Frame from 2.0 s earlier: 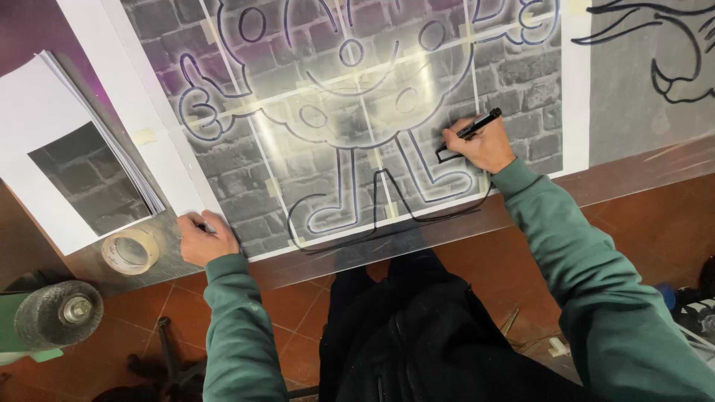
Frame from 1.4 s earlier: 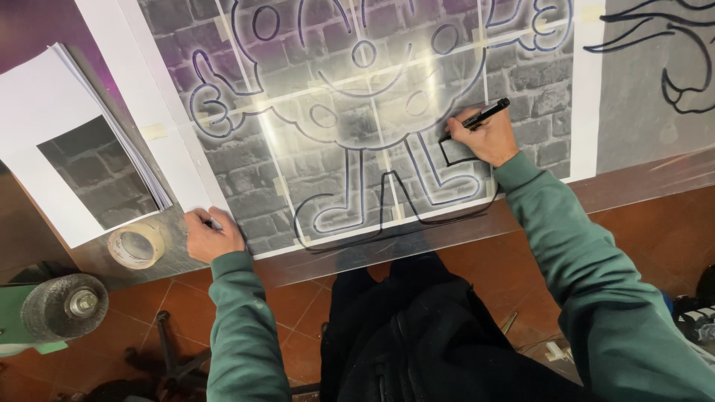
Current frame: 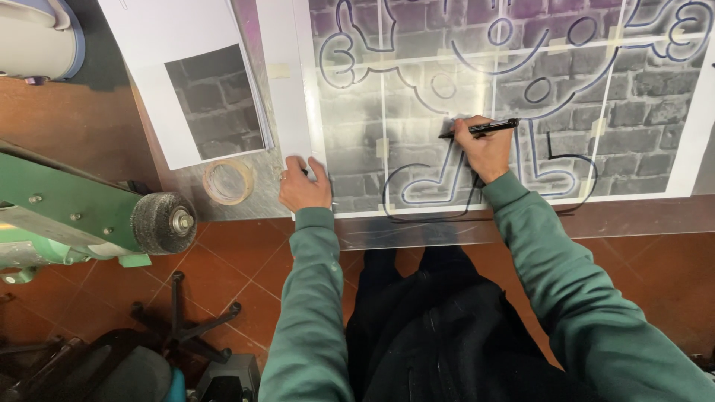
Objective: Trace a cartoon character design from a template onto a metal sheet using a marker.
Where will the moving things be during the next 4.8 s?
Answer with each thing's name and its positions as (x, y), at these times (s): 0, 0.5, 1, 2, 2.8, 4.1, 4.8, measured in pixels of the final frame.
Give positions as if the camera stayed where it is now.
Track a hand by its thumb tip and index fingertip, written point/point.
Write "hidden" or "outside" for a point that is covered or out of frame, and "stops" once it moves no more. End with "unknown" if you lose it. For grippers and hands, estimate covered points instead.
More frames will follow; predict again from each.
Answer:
black marker pen: (483, 128) (482, 128) (477, 142) (473, 151) (647, 217) (533, 140) (464, 96)
left hand: (311, 158)/(303, 168) (312, 158)/(304, 167) (313, 157)/(305, 166) (315, 161)/(307, 169) (327, 165)/(318, 172) (312, 165)/(302, 170) (308, 162)/(296, 168)
right hand: (457, 123)/(457, 130) (458, 123)/(457, 130) (451, 138)/(455, 146) (445, 155)/(450, 160) (650, 199)/(649, 190) (510, 139)/(506, 139) (440, 108)/(450, 115)

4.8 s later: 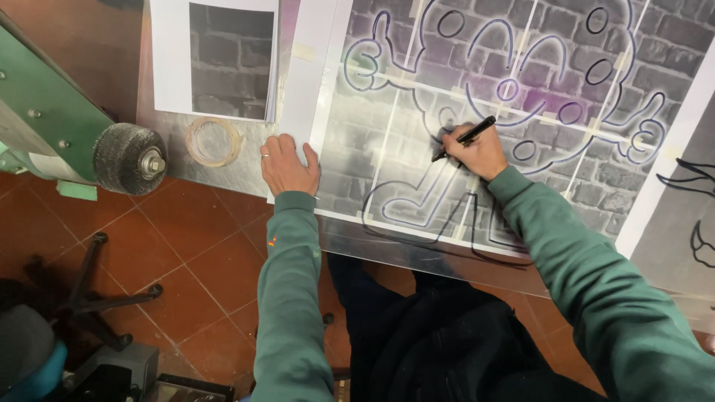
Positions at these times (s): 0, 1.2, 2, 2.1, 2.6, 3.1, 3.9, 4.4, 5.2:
black marker pen: (467, 136) (466, 133) (450, 122) (448, 120) (459, 98) (450, 101) (448, 111) (463, 119) (443, 89)
right hand: (444, 140)/(449, 149) (445, 135)/(447, 143) (428, 126)/(431, 132) (426, 122)/(428, 129) (439, 92)/(437, 103) (426, 100)/(427, 107) (425, 115)/(428, 123) (441, 128)/(445, 135) (419, 91)/(423, 101)

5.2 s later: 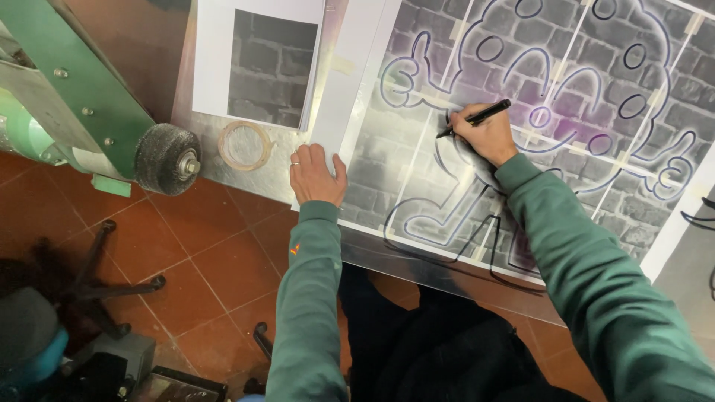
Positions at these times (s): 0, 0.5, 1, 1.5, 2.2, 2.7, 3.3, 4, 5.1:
black marker pen: (476, 117) (473, 120) (472, 118) (471, 118) (460, 117) (524, 107) (632, 287) (564, 268) (572, 268)
right hand: (452, 117)/(454, 127) (450, 119)/(450, 129) (446, 117)/(448, 123) (445, 117)/(447, 124) (436, 115)/(438, 119) (507, 94)/(498, 104) (629, 266)/(618, 267) (558, 248)/(549, 251) (569, 250)/(559, 252)

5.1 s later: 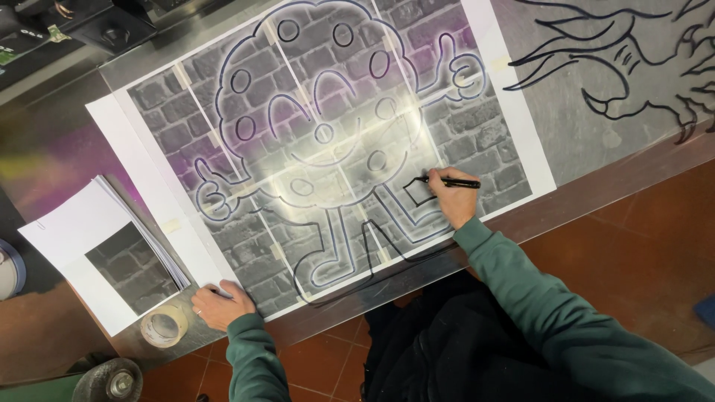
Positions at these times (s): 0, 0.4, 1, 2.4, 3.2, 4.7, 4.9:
black marker pen: (449, 181) (457, 168) (455, 160) (472, 122) (475, 124) (486, 128) (478, 131)
right hand: (432, 171)/(431, 177) (439, 158)/(438, 164) (437, 150)/(435, 158) (455, 111)/(453, 121) (459, 111)/(456, 121) (473, 113)/(470, 121) (464, 116)/(461, 122)

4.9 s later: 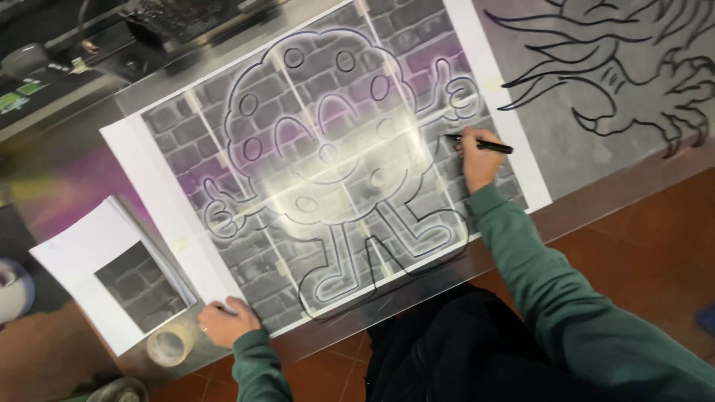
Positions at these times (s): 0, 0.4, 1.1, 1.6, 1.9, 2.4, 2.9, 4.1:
black marker pen: (481, 143) (481, 139) (482, 137) (485, 135) (492, 137) (501, 136) (505, 136) (534, 115)
right hand: (467, 129)/(464, 134) (465, 126)/(463, 130) (469, 123)/(465, 129) (472, 121)/(469, 128) (480, 122)/(475, 130) (490, 121)/(485, 128) (493, 119)/(487, 127) (523, 98)/(516, 109)

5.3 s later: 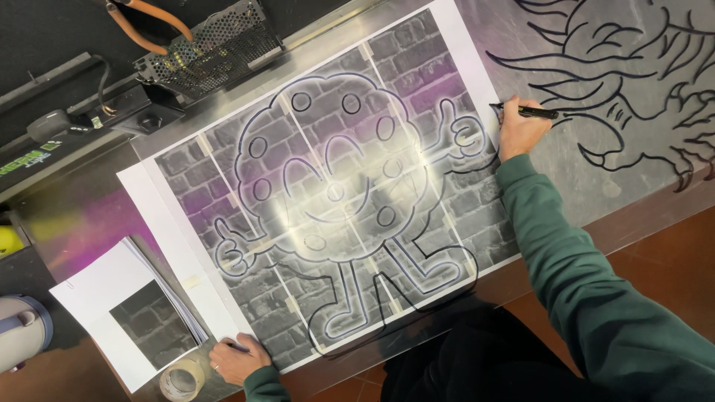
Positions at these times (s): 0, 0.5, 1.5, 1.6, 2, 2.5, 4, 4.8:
black marker pen: (526, 111) (509, 101) (528, 90) (533, 93) (540, 114) (542, 135) (515, 87) (505, 70)
left hand: (240, 334)/(232, 344) (241, 333)/(233, 342) (246, 330)/(239, 341) (247, 330)/(240, 341) (246, 330)/(241, 341) (249, 330)/(243, 341) (254, 328)/(246, 338) (256, 331)/(247, 339)
right hand: (513, 95)/(508, 108) (495, 87)/(492, 98) (509, 82)/(510, 96) (514, 85)/(515, 99) (521, 106)/(523, 119) (524, 127)/(525, 137) (496, 80)/(497, 90) (484, 65)/(488, 78)

